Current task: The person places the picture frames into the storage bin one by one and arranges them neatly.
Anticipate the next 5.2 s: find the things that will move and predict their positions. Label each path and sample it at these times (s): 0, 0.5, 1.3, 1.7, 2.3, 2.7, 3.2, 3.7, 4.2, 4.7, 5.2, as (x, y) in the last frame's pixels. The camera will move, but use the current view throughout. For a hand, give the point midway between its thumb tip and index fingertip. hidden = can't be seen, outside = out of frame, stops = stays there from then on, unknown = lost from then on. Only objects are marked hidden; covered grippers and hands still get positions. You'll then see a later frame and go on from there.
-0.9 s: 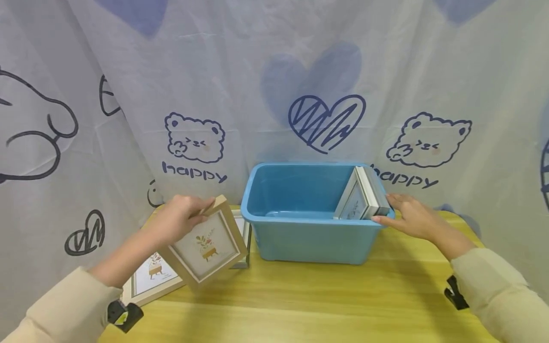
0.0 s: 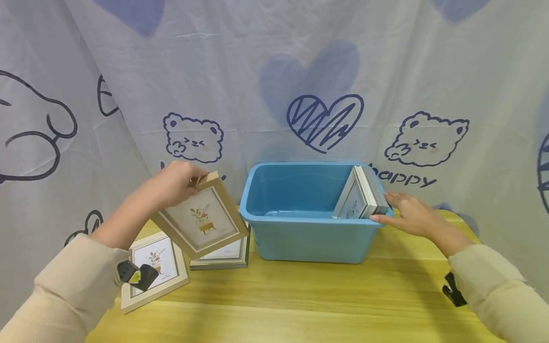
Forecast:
tan wooden picture frame with flower print: (200, 217) (194, 195) (225, 156) (251, 159) (279, 180) (286, 188) (288, 192) (292, 192) (300, 194) (309, 197) (321, 200)
left hand: (203, 190) (194, 167) (214, 137) (240, 142) (266, 160) (275, 171) (283, 181) (291, 186) (301, 193) (312, 198) (325, 202)

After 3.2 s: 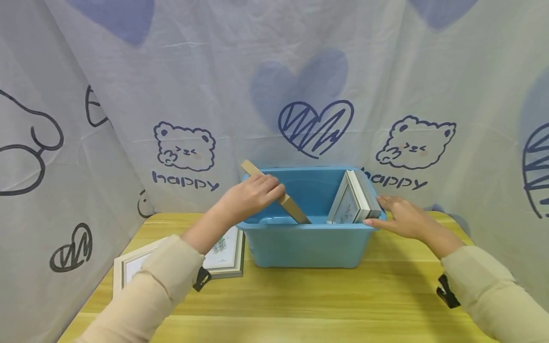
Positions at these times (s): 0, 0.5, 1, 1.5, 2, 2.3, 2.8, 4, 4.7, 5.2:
tan wooden picture frame with flower print: (280, 198) (285, 198) (293, 200) (302, 203) (314, 206) (323, 205) (331, 204) (335, 203) stops
left hand: (276, 187) (284, 193) (294, 198) (306, 203) (319, 207) (327, 206) (337, 207) (348, 210) (356, 213) (357, 215)

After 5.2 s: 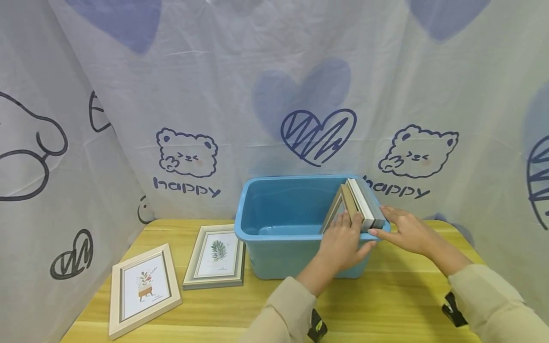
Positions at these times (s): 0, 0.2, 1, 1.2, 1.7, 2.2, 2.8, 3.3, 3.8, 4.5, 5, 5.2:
left hand: (360, 223) (356, 222) (320, 213) (311, 213) (286, 209) (252, 202) (221, 215) (211, 227) (207, 237) (200, 244) (199, 249) (199, 249)

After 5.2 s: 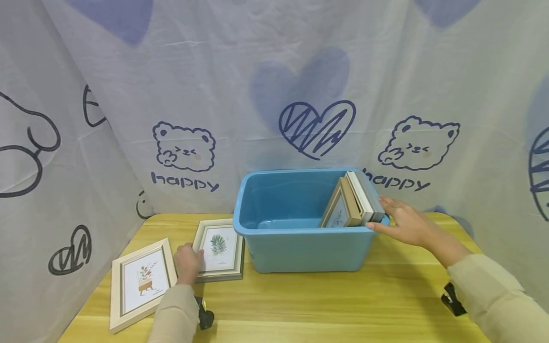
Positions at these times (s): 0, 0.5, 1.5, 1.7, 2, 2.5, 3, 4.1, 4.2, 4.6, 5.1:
cream and grey picture frame with leaf print: (216, 248) (216, 248) (215, 250) (213, 250) (212, 249) (209, 246) (208, 240) (206, 239) (202, 241) (197, 244) (195, 254)
left hand: (198, 244) (197, 243) (195, 238) (194, 237) (193, 236) (188, 233) (187, 228) (184, 228) (182, 228) (179, 229) (189, 230)

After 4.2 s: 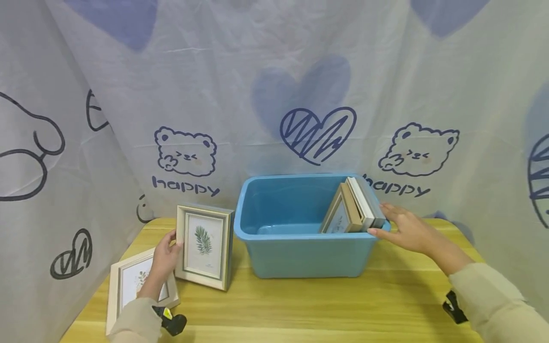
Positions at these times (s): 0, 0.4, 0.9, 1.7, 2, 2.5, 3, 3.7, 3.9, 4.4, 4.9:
cream and grey picture frame with leaf print: (203, 246) (198, 249) (197, 259) (206, 255) stops
left hand: (182, 232) (179, 234) (189, 235) (198, 229) (196, 228) (188, 223) (183, 211) (191, 212) (196, 219) (214, 228) (207, 232)

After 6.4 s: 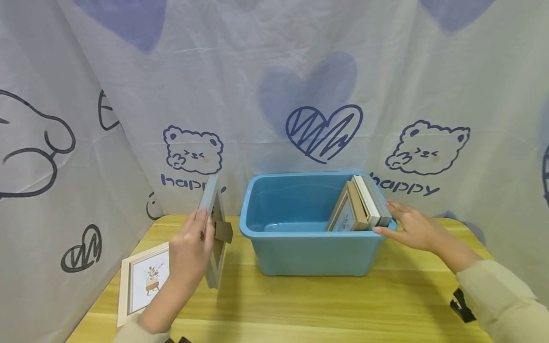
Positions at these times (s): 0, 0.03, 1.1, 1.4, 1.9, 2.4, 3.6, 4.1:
cream and grey picture frame with leaf print: (214, 232) (214, 231) (217, 188) (237, 181) (267, 173) (284, 181) (317, 202) (322, 205)
left hand: (210, 212) (209, 211) (206, 168) (226, 161) (259, 155) (282, 168) (318, 195) (325, 201)

